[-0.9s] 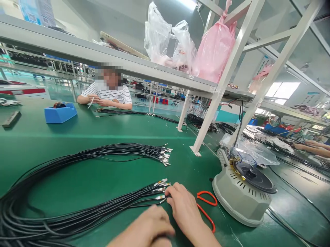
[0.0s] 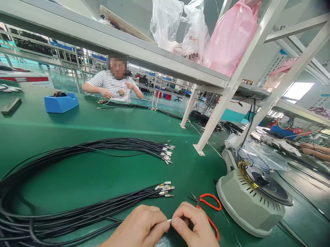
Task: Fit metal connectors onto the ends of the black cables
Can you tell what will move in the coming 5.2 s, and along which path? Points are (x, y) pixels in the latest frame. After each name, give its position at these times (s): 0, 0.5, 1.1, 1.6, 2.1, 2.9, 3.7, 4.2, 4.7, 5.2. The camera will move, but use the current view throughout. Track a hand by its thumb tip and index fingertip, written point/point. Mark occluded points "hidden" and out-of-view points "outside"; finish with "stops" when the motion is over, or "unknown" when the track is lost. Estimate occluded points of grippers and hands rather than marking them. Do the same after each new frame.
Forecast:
black cable with metal connector: (169, 221) (169, 224) (161, 230) (166, 239) (166, 239) hidden hidden hidden hidden hidden
black cable with metal connector: hidden hidden hidden hidden hidden hidden hidden hidden (163, 192) (167, 215)
left hand: (167, 220)/(163, 243) (167, 224)/(154, 242) (159, 219)/(159, 224) (160, 220)/(160, 226) (164, 220)/(154, 242) (168, 219)/(160, 243) (163, 224)/(161, 246) (167, 217)/(161, 241) unknown
right hand: (170, 217)/(173, 230) (171, 217)/(175, 234) (170, 224)/(168, 231) (169, 216)/(169, 229) (169, 214)/(172, 232) (169, 213)/(173, 232) (165, 219)/(166, 238) (176, 201)/(169, 227) (172, 189)/(164, 189) (171, 213)/(167, 219)

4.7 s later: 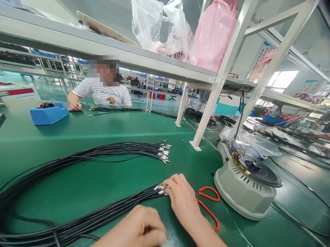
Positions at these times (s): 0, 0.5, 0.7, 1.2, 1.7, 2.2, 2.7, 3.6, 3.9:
black cable with metal connector: (162, 191) (167, 213) (166, 215) (166, 217) hidden hidden hidden hidden hidden
black cable with metal connector: hidden hidden hidden (166, 195) (167, 194) (168, 213) (167, 215) hidden hidden
right hand: (171, 188)/(163, 188) (172, 210)/(168, 217) (171, 212)/(170, 222) (169, 215)/(169, 225) (178, 198)/(173, 195) (173, 203)/(175, 216) (170, 207)/(173, 219) (175, 199)/(171, 205) (172, 205)/(164, 208)

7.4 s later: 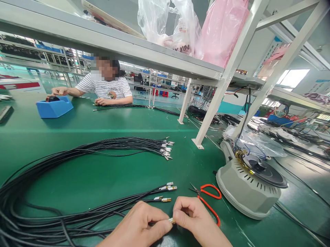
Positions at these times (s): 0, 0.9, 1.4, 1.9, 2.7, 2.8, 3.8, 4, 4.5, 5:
black cable with metal connector: hidden (167, 209) (167, 212) (161, 245) (166, 235) (166, 235) hidden hidden hidden hidden
black cable with metal connector: hidden (159, 200) (159, 200) (157, 200) (161, 209) (162, 210) hidden hidden hidden hidden
black cable with metal connector: hidden hidden hidden hidden hidden hidden (175, 206) (174, 208) (175, 219) (174, 222)
left hand: (170, 226)/(149, 238) (167, 207)/(155, 226) (165, 211)/(150, 225) (157, 193)/(153, 212) (161, 207)/(156, 225) (161, 208)/(155, 226) outside (164, 214)/(169, 220) (175, 214)/(166, 240) (174, 219)/(163, 242)
right hand: (171, 209)/(176, 223) (169, 205)/(172, 216) (168, 209)/(172, 219) (170, 245)/outside (165, 207)/(165, 216) (165, 208)/(164, 217) (181, 195)/(176, 201) (179, 211)/(176, 214) (178, 222)/(175, 227) (178, 224)/(175, 234)

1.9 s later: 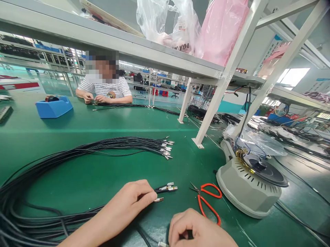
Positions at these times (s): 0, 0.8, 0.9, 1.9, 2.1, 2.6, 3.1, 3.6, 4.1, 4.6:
black cable with metal connector: (162, 244) (166, 235) (166, 235) hidden hidden hidden hidden hidden hidden hidden
black cable with metal connector: (157, 200) (161, 209) (162, 209) hidden hidden hidden hidden hidden hidden hidden
black cable with metal connector: hidden hidden hidden (175, 205) (175, 207) (175, 218) (175, 221) (174, 222) (174, 215) (169, 216)
left hand: (158, 193)/(153, 211) (161, 206)/(156, 224) (161, 207)/(156, 225) outside (164, 214)/(169, 220) (175, 213)/(166, 240) (174, 218)/(163, 241) (174, 219)/(156, 235) (176, 214)/(172, 237) (172, 217)/(162, 239)
right hand: (170, 244)/outside (165, 207)/(165, 216) (165, 208)/(165, 216) (182, 194)/(176, 200) (179, 211)/(177, 214) (178, 221)/(176, 226) (178, 224)/(176, 233) (177, 224)/(176, 234) (177, 213)/(178, 224) (172, 214)/(172, 223)

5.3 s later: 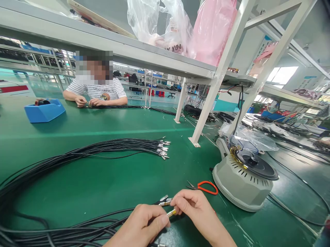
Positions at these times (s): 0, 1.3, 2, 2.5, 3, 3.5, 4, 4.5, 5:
black cable with metal connector: (170, 213) (162, 223) (162, 223) hidden hidden hidden hidden hidden hidden
black cable with metal connector: (163, 204) (162, 205) (163, 205) (164, 210) (164, 211) (166, 214) (163, 222) stops
black cable with metal connector: hidden hidden hidden hidden hidden (168, 196) (169, 205) (170, 208) (170, 211)
left hand: (172, 215)/(168, 235) (153, 205)/(159, 211) (160, 206)/(157, 218) (164, 208)/(156, 232) (165, 210)/(155, 235) (166, 212)/(163, 231) (165, 205)/(168, 210) (170, 205)/(158, 224) (169, 211)/(152, 223)
right hand: (174, 198)/(171, 210) (173, 203)/(170, 211) (172, 199)/(171, 209) (165, 206)/(169, 214) (164, 209)/(168, 216) (178, 201)/(173, 203) (175, 200)/(174, 207) (170, 202)/(173, 199) (167, 208)/(172, 204)

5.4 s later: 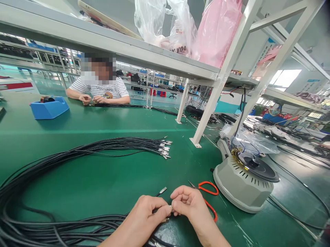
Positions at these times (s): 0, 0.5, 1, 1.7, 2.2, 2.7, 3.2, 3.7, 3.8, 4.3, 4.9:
black cable with metal connector: (167, 218) (167, 218) (167, 218) (170, 209) (168, 207) (171, 208) (171, 210) (172, 212) (173, 214) (173, 219) (175, 219)
black cable with metal connector: (171, 209) (171, 203) (168, 194) (171, 200) (171, 198) (171, 203) (170, 205) (171, 207) (172, 207) (172, 212) (175, 211)
left hand: (171, 205)/(161, 225) (169, 200)/(166, 222) (166, 195)/(165, 210) (166, 209)/(160, 226) (166, 204)/(163, 223) (171, 208)/(169, 225) (173, 209)/(172, 227) (172, 204)/(165, 228) (172, 204)/(167, 228) (172, 209)/(159, 232) (176, 214)/(171, 235)
right hand: (168, 203)/(171, 200) (175, 191)/(172, 197) (167, 238)/(169, 233) (169, 213)/(171, 224) (168, 204)/(167, 221) (171, 203)/(172, 217) (169, 205)/(172, 220) (174, 197)/(178, 213) (175, 196)/(177, 213) (171, 203)/(175, 220) (173, 192)/(173, 212)

